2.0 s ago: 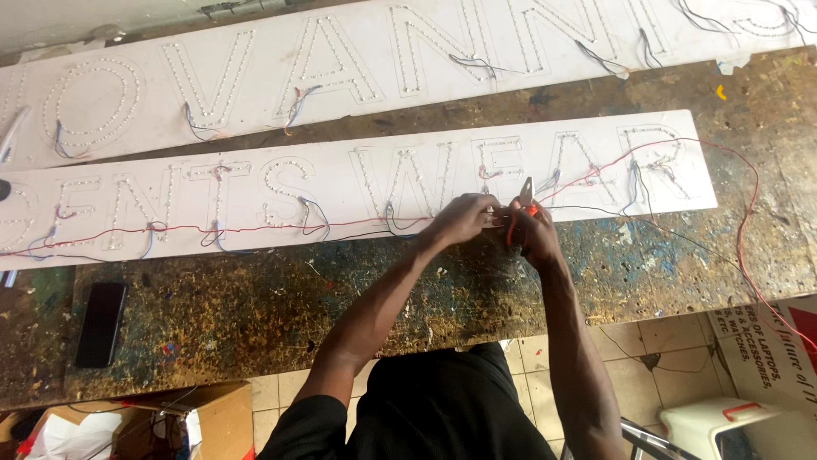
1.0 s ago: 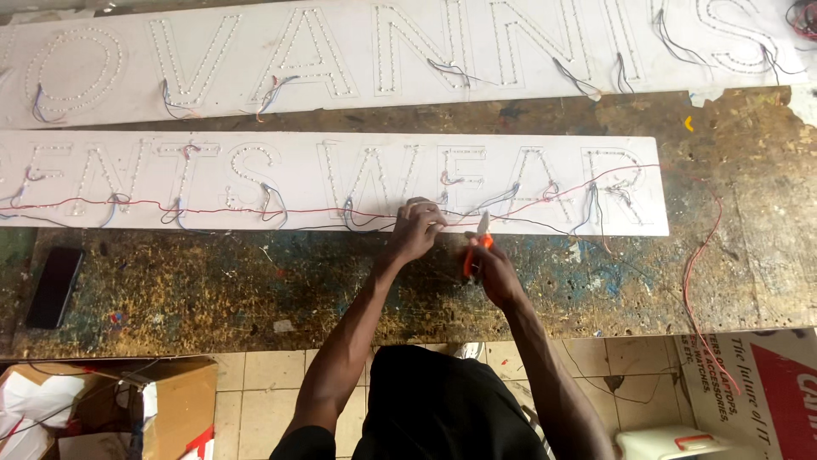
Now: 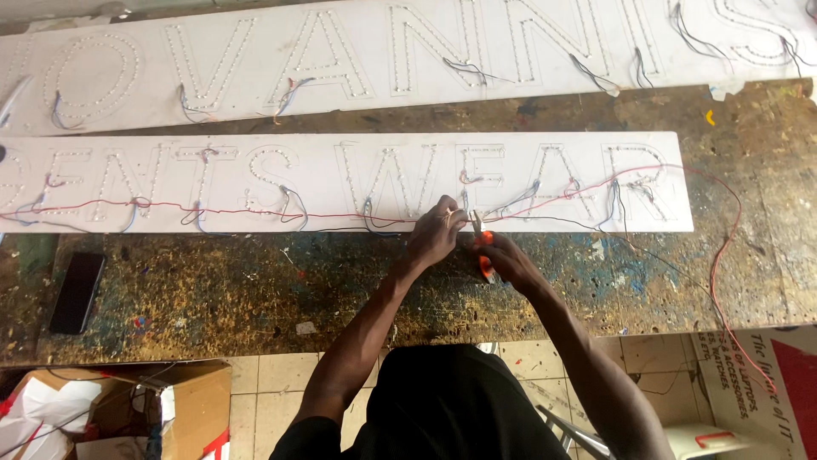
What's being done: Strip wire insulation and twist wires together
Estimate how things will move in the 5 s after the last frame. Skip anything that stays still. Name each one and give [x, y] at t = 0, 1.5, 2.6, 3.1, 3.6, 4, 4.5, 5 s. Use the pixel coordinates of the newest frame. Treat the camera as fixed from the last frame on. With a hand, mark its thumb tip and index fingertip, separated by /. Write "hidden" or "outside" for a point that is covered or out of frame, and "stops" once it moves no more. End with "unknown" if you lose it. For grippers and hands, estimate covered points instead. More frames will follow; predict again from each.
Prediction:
orange-handled pliers: [484, 243] [474, 231] [484, 231] [486, 234] [516, 238] [533, 248] stops
long red wire: [462, 218] [462, 217] [465, 219] [457, 221] [464, 204] [462, 201] [460, 211] [462, 231]
left hand: [466, 220]/[464, 223] [441, 205]/[446, 200] [430, 208]/[440, 202] [429, 224]/[431, 219] [448, 213]/[455, 210] [454, 208]/[460, 209] [457, 214]/[462, 212] [460, 242]/[469, 239]
right hand: [474, 248]/[468, 247] [460, 247]/[455, 240] [470, 243]/[472, 232] [471, 244]/[474, 236] [517, 247]/[512, 234] [462, 233]/[464, 226] [449, 239]/[445, 233] [469, 252]/[469, 253]

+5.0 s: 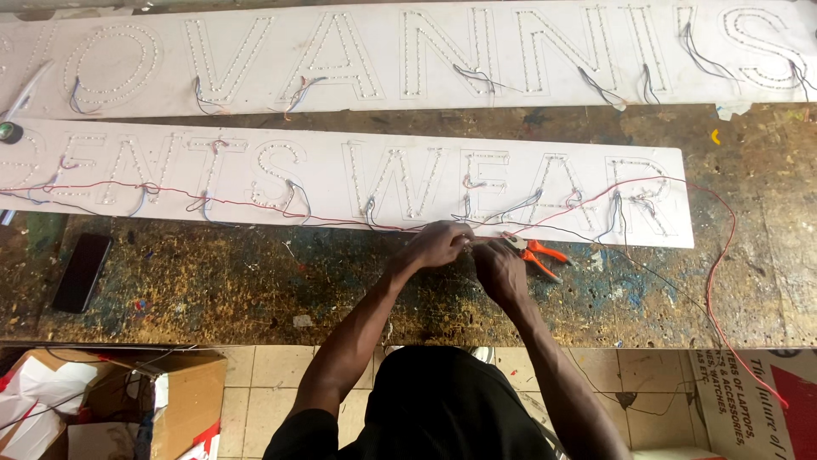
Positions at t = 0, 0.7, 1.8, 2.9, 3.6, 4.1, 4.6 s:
left hand: [466, 244]/[474, 241] [466, 235]/[472, 231] [471, 238]/[471, 235] [479, 245]/[471, 238] [476, 239]/[473, 240] [470, 240]/[472, 240] [468, 222]/[471, 225]
right hand: [474, 255]/[474, 256] [485, 232]/[482, 234] stops

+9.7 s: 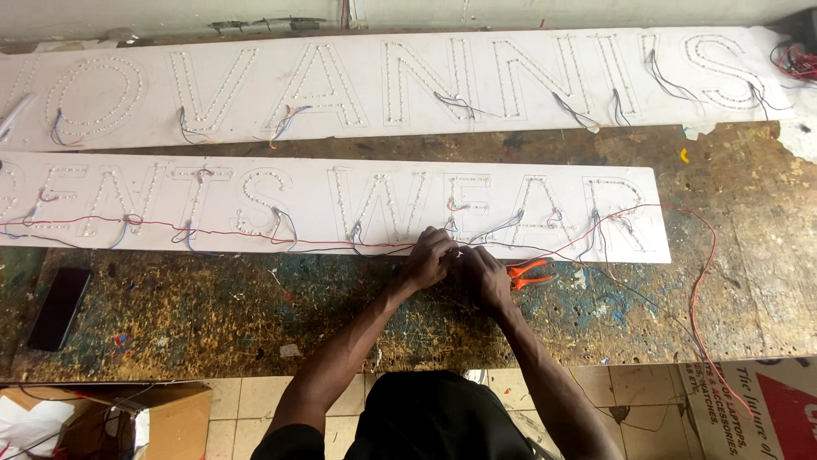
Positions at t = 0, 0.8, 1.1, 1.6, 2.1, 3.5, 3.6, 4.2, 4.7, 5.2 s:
right hand: [460, 263]/[460, 253] [459, 258]/[459, 254] [456, 248]/[452, 242] [455, 236]/[459, 241] [453, 239]/[453, 239] [459, 250]/[458, 239] [459, 246]/[455, 238] [459, 234]/[460, 238] [459, 236]/[464, 234] [457, 241]/[457, 241]

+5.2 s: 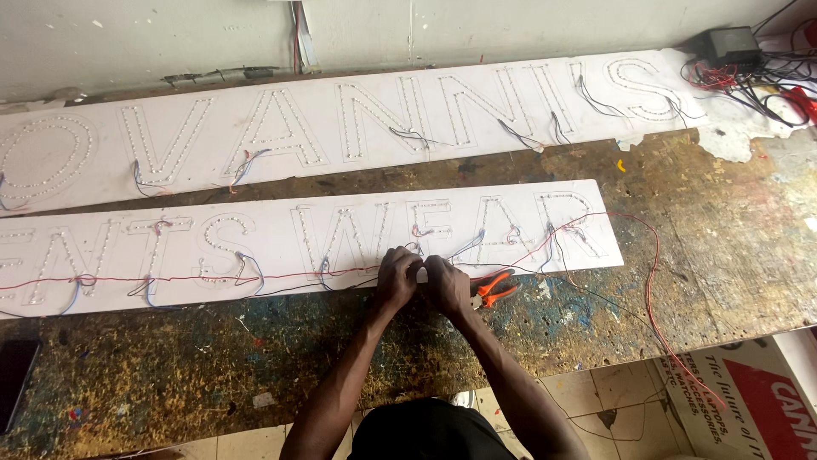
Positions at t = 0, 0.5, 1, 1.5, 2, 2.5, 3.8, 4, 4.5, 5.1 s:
long red wire: [423, 264] [422, 263] [423, 259] [422, 258] [422, 255] [424, 240] [427, 236] [426, 240] [429, 239] [431, 253]
left hand: [422, 261]/[423, 267] [422, 260]/[422, 266] [421, 259]/[423, 264] [421, 259]/[424, 261] [424, 266]/[423, 259] [424, 244]/[424, 243] [423, 237]/[428, 237] [424, 238]/[426, 228] [421, 241]/[427, 240] [417, 253]/[422, 258]
right hand: [425, 267]/[426, 266] [425, 266]/[422, 266] [432, 262]/[425, 263] [427, 260]/[428, 263] [427, 256]/[425, 256] [427, 240]/[425, 239] [431, 245]/[427, 233] [430, 242]/[428, 241] [436, 247]/[432, 239] [450, 255]/[453, 255]

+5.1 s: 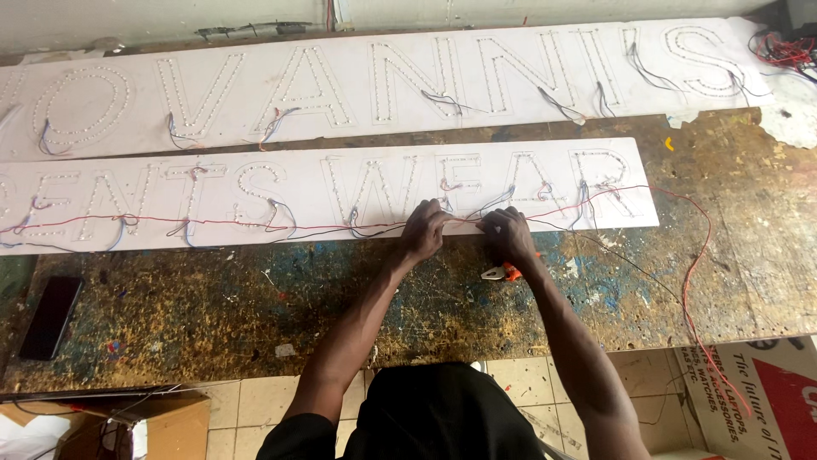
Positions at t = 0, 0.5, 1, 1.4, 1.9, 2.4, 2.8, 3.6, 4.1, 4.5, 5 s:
orange-handled pliers: [512, 270] [512, 270] [512, 270] [512, 270] [512, 270] [512, 270] [510, 263] [562, 224] [535, 221] [531, 235] [538, 200]
left hand: [446, 220]/[450, 225] [443, 228]/[448, 229] [444, 228]/[450, 227] [446, 225]/[450, 225] [453, 223]/[453, 228] [452, 225]/[451, 227] [454, 229]/[458, 223] [495, 237]/[509, 213] [506, 224]/[504, 221] [497, 220]/[492, 210] [508, 219]/[505, 225]
right hand: [479, 223]/[482, 224] [531, 216]/[534, 220] [509, 207]/[502, 202] [508, 208]/[512, 205] [527, 194]/[519, 190] [515, 231]/[511, 221] [510, 276]/[498, 252] [568, 227]/[567, 211] [514, 234]/[520, 218] [514, 242]/[510, 238] [509, 212]/[526, 191]

